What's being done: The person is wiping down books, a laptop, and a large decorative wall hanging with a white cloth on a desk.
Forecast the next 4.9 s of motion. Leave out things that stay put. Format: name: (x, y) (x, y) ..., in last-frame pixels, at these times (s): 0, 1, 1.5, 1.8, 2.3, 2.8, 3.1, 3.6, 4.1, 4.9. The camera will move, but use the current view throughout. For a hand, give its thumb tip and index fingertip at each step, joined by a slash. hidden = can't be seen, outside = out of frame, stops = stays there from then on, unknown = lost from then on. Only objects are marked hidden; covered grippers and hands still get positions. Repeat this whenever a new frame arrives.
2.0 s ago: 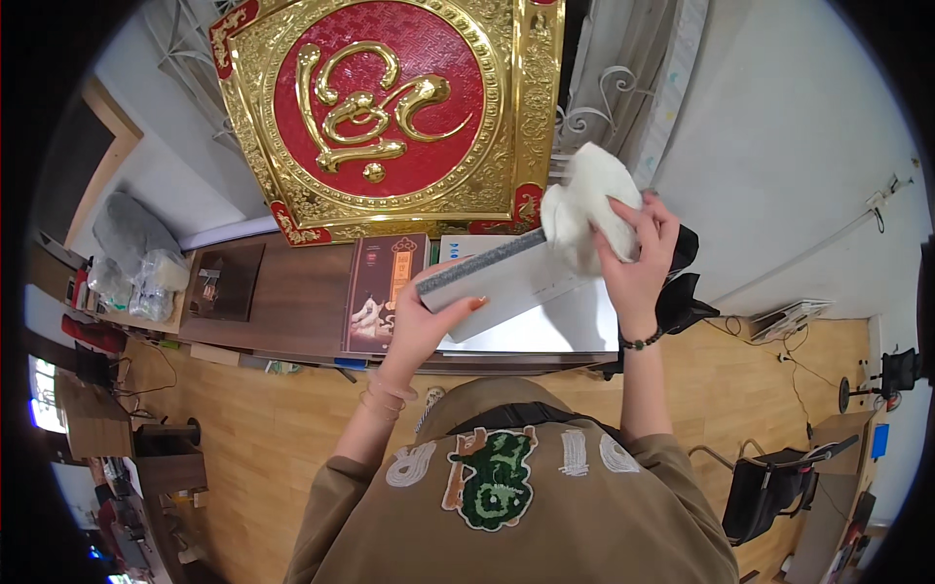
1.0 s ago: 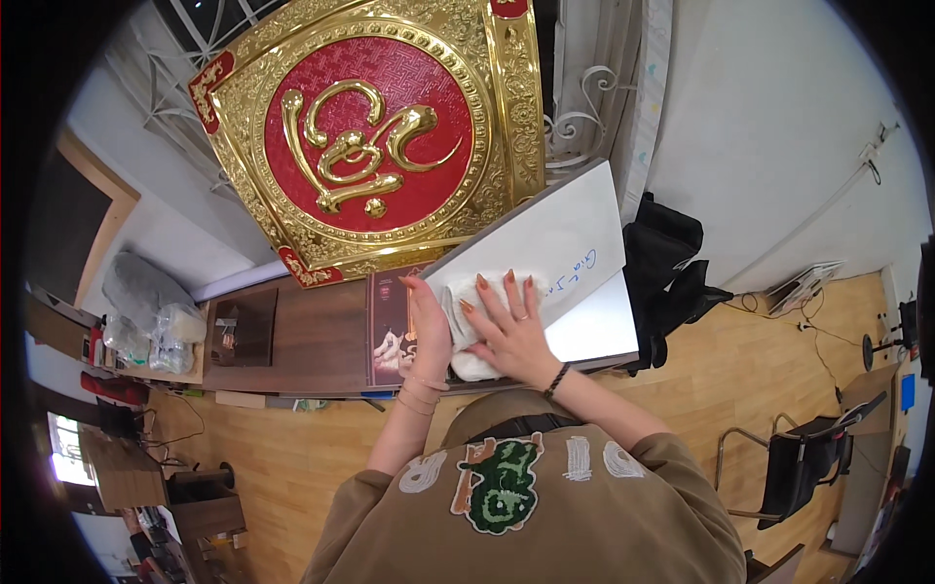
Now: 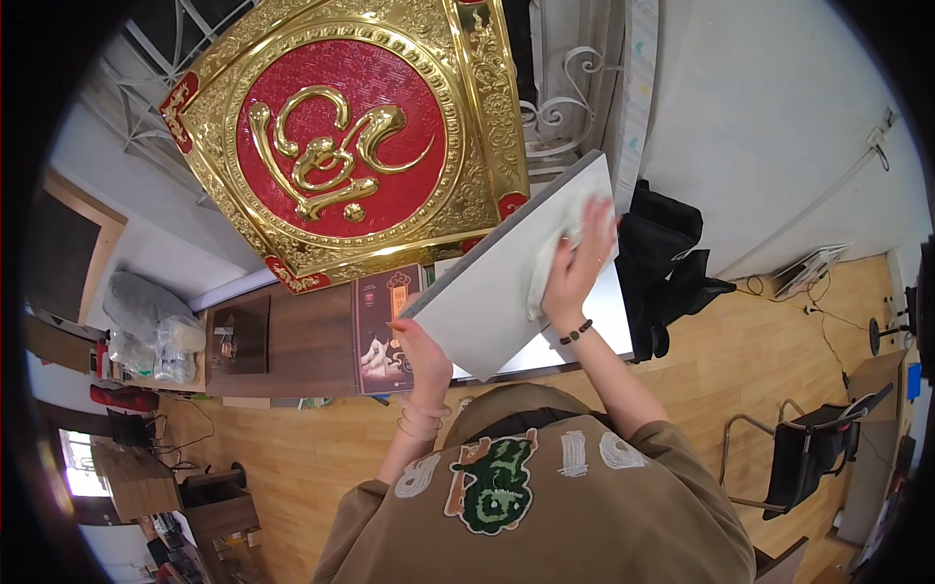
white cloth: (558, 263) (495, 339) (492, 346) (511, 259) (494, 294) (644, 223) (661, 205) (731, 221) (741, 206) (263, 392)
silver panel with blue writing: (508, 274) (513, 274) (528, 275) (537, 279) (546, 284) (551, 278) (557, 279) (582, 292) (472, 326) (370, 358)
left hand: (390, 321)/(421, 283) (366, 299)/(393, 273) (375, 290)/(411, 263) (393, 297)/(429, 266) (408, 310)/(444, 287) (489, 318)/(468, 314) (493, 328)/(473, 309) (379, 373)/(437, 309) (472, 444)/(485, 368) (355, 461)/(375, 431)
right hand: (559, 239)/(589, 201) (496, 354)/(480, 313) (501, 382)/(467, 351) (507, 284)/(512, 229) (510, 299)/(500, 242) (642, 208)/(634, 197) (676, 196)/(663, 185) (707, 217)/(709, 227) (759, 202)/(729, 145) (288, 405)/(236, 382)

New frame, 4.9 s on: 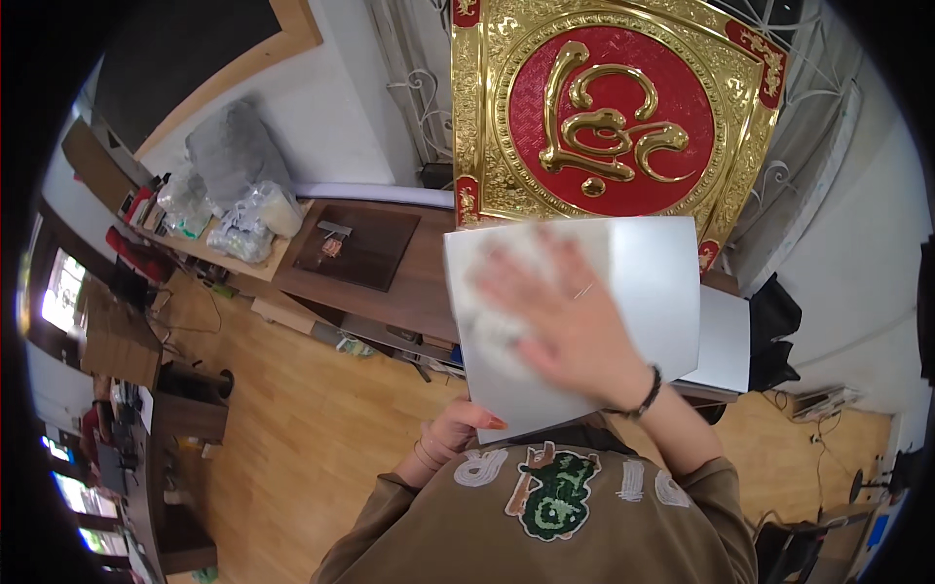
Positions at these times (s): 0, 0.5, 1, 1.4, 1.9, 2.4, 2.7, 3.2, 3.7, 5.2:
white cloth: (519, 299) (581, 241) (498, 273) (488, 391) (510, 398) (507, 389) (517, 390) (516, 378) (504, 375) (669, 331)
silver panel with blue writing: (577, 318) (463, 279) (397, 267) (363, 300) (424, 304) (448, 294) (461, 294) (459, 289) (472, 276) (472, 276)
left hand: (482, 422)/(511, 396) (394, 395)/(413, 370) (335, 380)/(362, 338) (287, 357)/(314, 325) (348, 315)/(379, 311) (386, 325)/(395, 320) (401, 325)/(405, 330) (402, 318)/(402, 332) (405, 302)/(406, 317) (655, 379)/(623, 313)
right hand: (534, 327)/(493, 272) (538, 272)/(532, 214) (491, 310)/(483, 254) (471, 349)/(460, 353) (505, 361)/(502, 369) (517, 369)/(502, 368) (526, 357)/(509, 360) (521, 348)/(507, 353) (514, 338)/(494, 348) (662, 341)/(662, 311)

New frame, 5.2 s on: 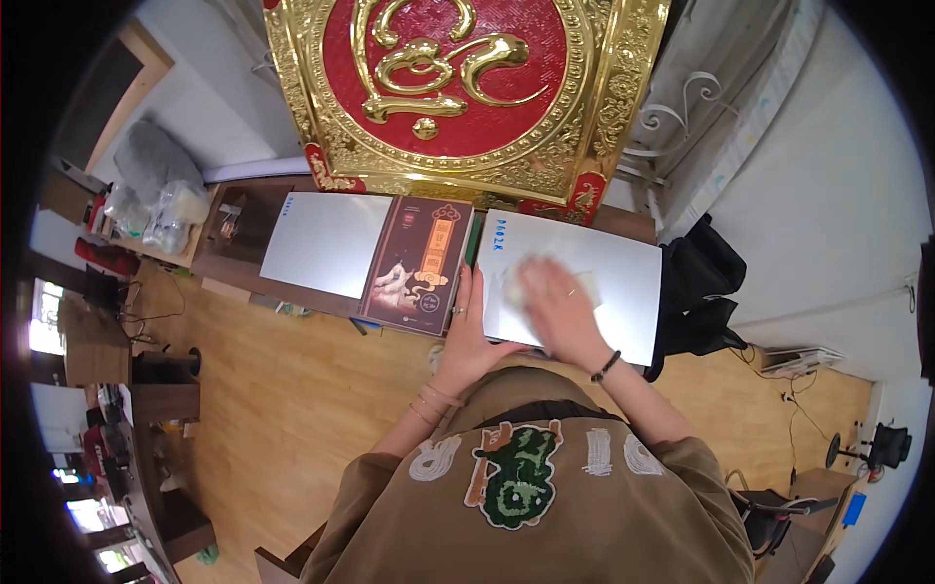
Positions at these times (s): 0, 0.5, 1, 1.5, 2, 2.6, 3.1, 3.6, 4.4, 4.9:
white cloth: (544, 289) (505, 284) (524, 232) (574, 251) (564, 324) (633, 276) (656, 284) (524, 267) (523, 226) (517, 273)
left hand: (525, 345)/(476, 269) (523, 345)/(458, 267) (522, 345)/(463, 265) (517, 344)/(476, 266) (515, 342)/(482, 272) (515, 343)/(493, 280) (504, 344)/(498, 284) (496, 344)/(486, 278) (515, 344)/(507, 271) (512, 344)/(507, 268)
right hand: (537, 301)/(532, 265) (506, 288)/(492, 262) (511, 247)/(508, 217) (577, 274)/(578, 243) (581, 325)/(564, 300) (621, 305)/(632, 267) (662, 289)/(672, 273) (517, 289)/(520, 253) (521, 249)/(522, 219) (530, 286)/(534, 250)

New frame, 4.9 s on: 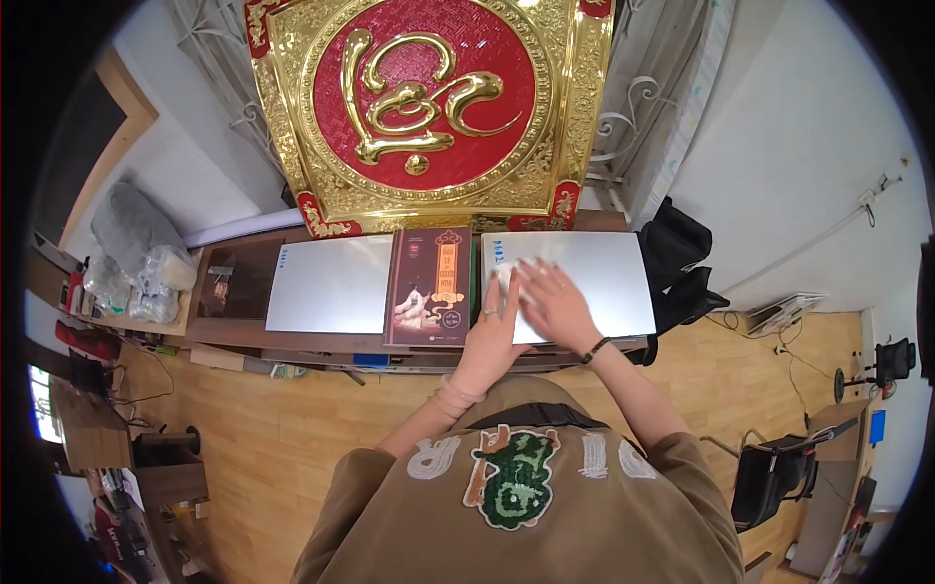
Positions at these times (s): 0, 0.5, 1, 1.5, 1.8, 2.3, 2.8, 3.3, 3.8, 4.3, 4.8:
white cloth: (519, 280) (570, 255) (583, 289) (641, 301) (669, 310) (697, 243) (640, 196) (672, 218) (612, 226) (608, 255) (588, 252)
silver panel with blue writing: (567, 286) (567, 286) (567, 286) (567, 286) (576, 294) (593, 272) (567, 242) (586, 244) (563, 258) (543, 262) (534, 263)
left hand: (528, 344)/(513, 275) (528, 346)/(529, 273) (518, 349)/(533, 283) (495, 344)/(523, 290) (507, 358)/(532, 298) (524, 294)/(518, 252) (512, 253)/(501, 221) (537, 228)/(534, 215) (500, 234)/(506, 225) (455, 239)/(469, 235) (431, 242)/(456, 239)
right hand: (533, 289)/(530, 257) (561, 281)/(566, 251) (594, 308)/(598, 281) (633, 312)/(652, 294) (668, 306)/(677, 289) (698, 245)/(705, 231) (630, 230)/(639, 199) (675, 233)/(686, 211) (600, 238)/(605, 210) (595, 281)/(598, 249) (587, 280)/(592, 250)

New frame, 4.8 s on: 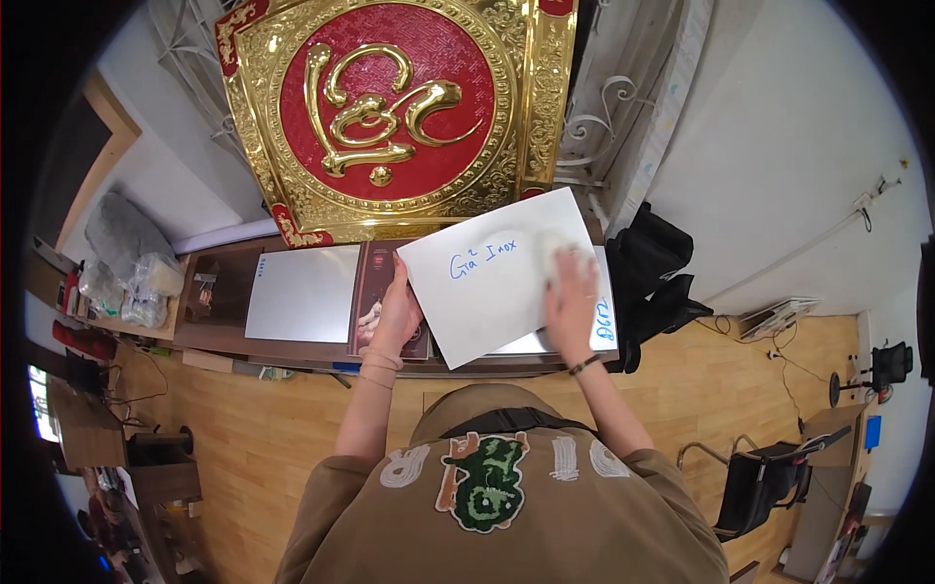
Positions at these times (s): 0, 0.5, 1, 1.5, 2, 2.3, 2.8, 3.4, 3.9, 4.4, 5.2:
white cloth: (555, 263) (454, 318) (437, 246) (439, 243) (472, 300) (511, 242) (460, 284) (461, 283) (461, 282) (461, 279) (443, 298)
left hand: (396, 256)/(423, 251) (400, 257)/(430, 249) (382, 255)/(436, 246) (380, 258)/(433, 247) (380, 255)/(434, 247) (427, 263)/(433, 247) (445, 278)/(441, 255) (447, 278)/(443, 255) (446, 279)/(442, 255) (441, 274)/(441, 254) (391, 257)/(433, 250)
right hand: (554, 292)/(558, 261) (487, 335)/(455, 310) (456, 289)/(433, 253) (457, 282)/(437, 246) (500, 321)/(477, 286) (502, 274)/(515, 230) (528, 426)/(526, 401) (556, 458)/(560, 448) (513, 444)/(526, 432) (472, 354)/(479, 337) (473, 304)/(463, 268)

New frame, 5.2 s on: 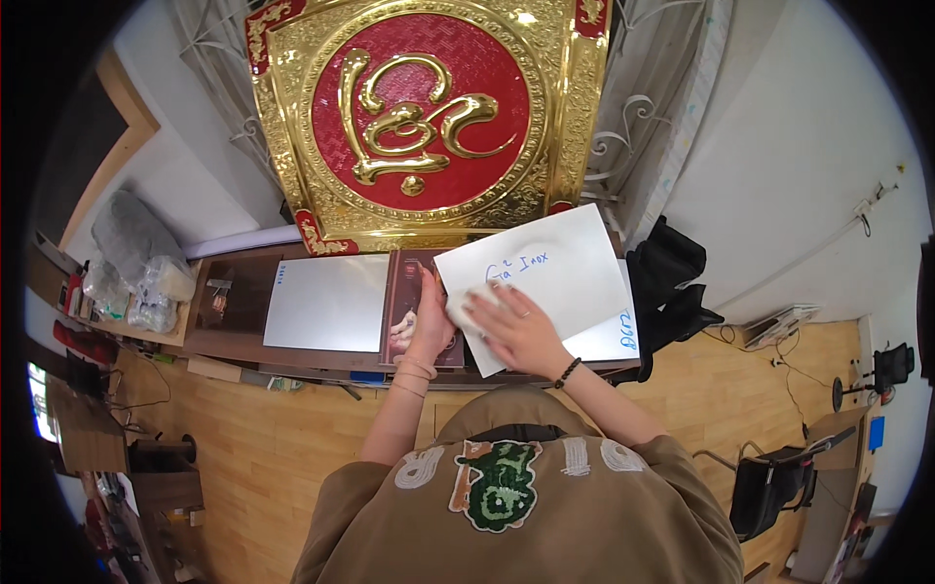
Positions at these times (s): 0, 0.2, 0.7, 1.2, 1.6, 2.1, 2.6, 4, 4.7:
white cloth: (475, 307) (590, 277) (489, 284) (476, 270) (503, 329) (628, 305) (781, 359) (475, 271) (416, 394)
silver panel with blue writing: (532, 286) (529, 284) (531, 287) (532, 289) (534, 288) (632, 299) (716, 334) (451, 332) (315, 320)
left hand: (421, 266)/(461, 260) (419, 264)/(461, 260) (416, 265)/(458, 262) (411, 263)/(460, 259) (425, 264)/(464, 263) (597, 320)/(617, 294) (665, 353)/(676, 263) (400, 410)/(411, 356) (247, 327)/(272, 324)
right hand: (503, 313)/(495, 278) (575, 286)/(593, 257) (507, 304)/(498, 268) (487, 295)/(474, 262) (497, 377)/(499, 315) (584, 347)/(645, 280) (729, 363)/(764, 343) (459, 308)/(412, 290) (387, 339)/(388, 321)

